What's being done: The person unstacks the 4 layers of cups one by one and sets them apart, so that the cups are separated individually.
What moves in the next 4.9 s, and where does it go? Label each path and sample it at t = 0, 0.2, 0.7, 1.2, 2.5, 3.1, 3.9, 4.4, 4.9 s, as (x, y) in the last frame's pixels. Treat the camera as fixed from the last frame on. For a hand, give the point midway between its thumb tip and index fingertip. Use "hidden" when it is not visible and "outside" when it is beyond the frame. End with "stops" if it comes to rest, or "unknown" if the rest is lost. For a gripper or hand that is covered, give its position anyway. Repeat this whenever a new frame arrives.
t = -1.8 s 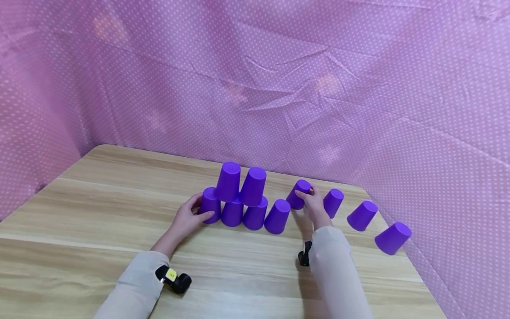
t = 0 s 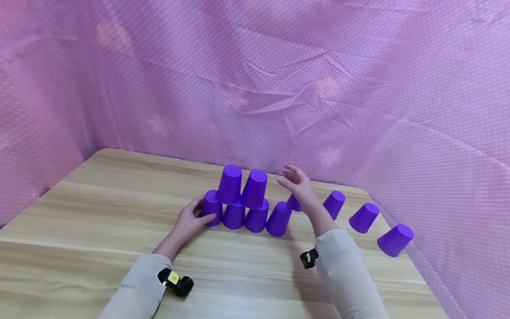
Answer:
purple plastic cup: (254, 189) (254, 189) (254, 190) (254, 190) (297, 192) (337, 209) (369, 231) (374, 237) (376, 241)
right hand: (279, 172) (271, 175) (255, 180) (251, 182) (297, 184) (336, 199) (369, 222) (374, 228) (375, 230)

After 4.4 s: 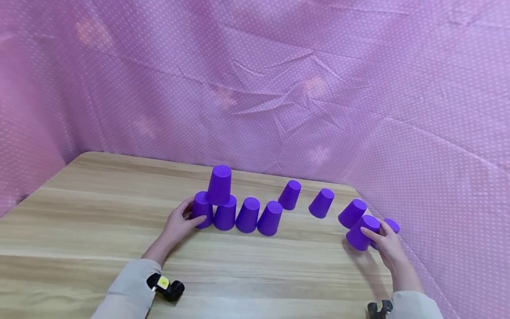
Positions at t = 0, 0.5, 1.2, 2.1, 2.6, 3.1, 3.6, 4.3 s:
purple plastic cup: (363, 233) (368, 238) (372, 242) (368, 241) (366, 236) stops
right hand: (362, 225) (363, 226) (363, 230) (365, 223) (365, 202) (346, 182) (302, 173) (250, 177)

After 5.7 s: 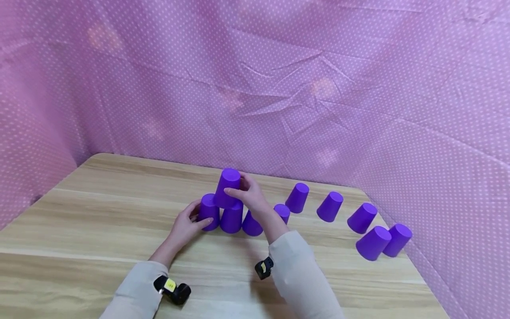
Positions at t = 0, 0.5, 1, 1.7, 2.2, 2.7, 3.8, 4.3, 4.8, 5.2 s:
purple plastic cup: (227, 188) (244, 184) (287, 184) (328, 205) (334, 220) (338, 227) (344, 229) (348, 233) stops
right hand: (225, 181) (244, 179) (287, 179) (327, 198) (333, 213) (337, 219) (342, 221) (344, 211) (337, 192) (304, 200)

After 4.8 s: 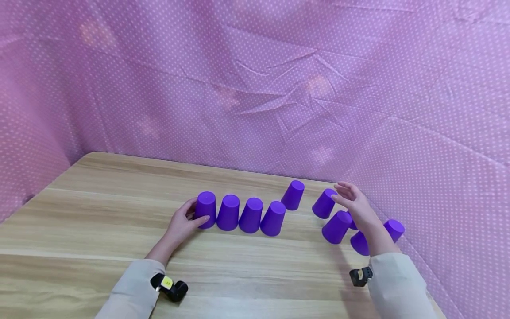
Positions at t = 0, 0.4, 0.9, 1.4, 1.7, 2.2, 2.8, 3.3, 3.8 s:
purple plastic cup: (273, 218) (273, 218) (273, 218) (273, 219) (273, 220) (277, 220) (297, 222) (323, 240) (355, 253)
right hand: (331, 189) (300, 197) (276, 209) (272, 211) (272, 211) (277, 209) (298, 213) (324, 229) (356, 241)

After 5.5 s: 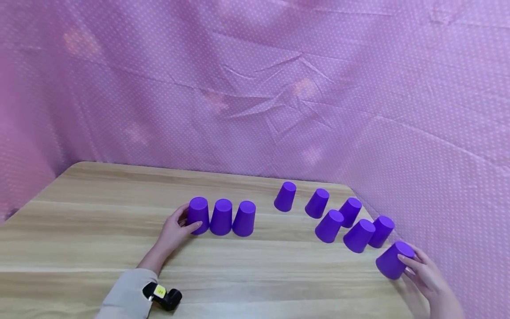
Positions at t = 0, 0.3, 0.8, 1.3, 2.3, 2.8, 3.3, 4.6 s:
purple plastic cup: (394, 261) (391, 259) (391, 260) (378, 257) stops
purple plastic cup: (244, 218) (244, 218) (244, 218) (244, 218) (244, 218) (244, 218) (244, 218) (260, 217)
right hand: (397, 250) (397, 251) (400, 244) (406, 220) (323, 194) (281, 199) (250, 206) (258, 208)

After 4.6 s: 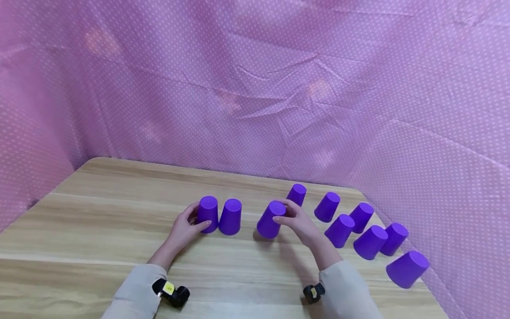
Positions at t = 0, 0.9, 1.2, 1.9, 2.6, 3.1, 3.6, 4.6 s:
purple plastic cup: (271, 220) (320, 239) (336, 246) (362, 260) (362, 264) stops
right hand: (270, 211) (321, 228) (337, 235) (363, 249) (365, 255) (365, 246) (357, 217) (254, 205)

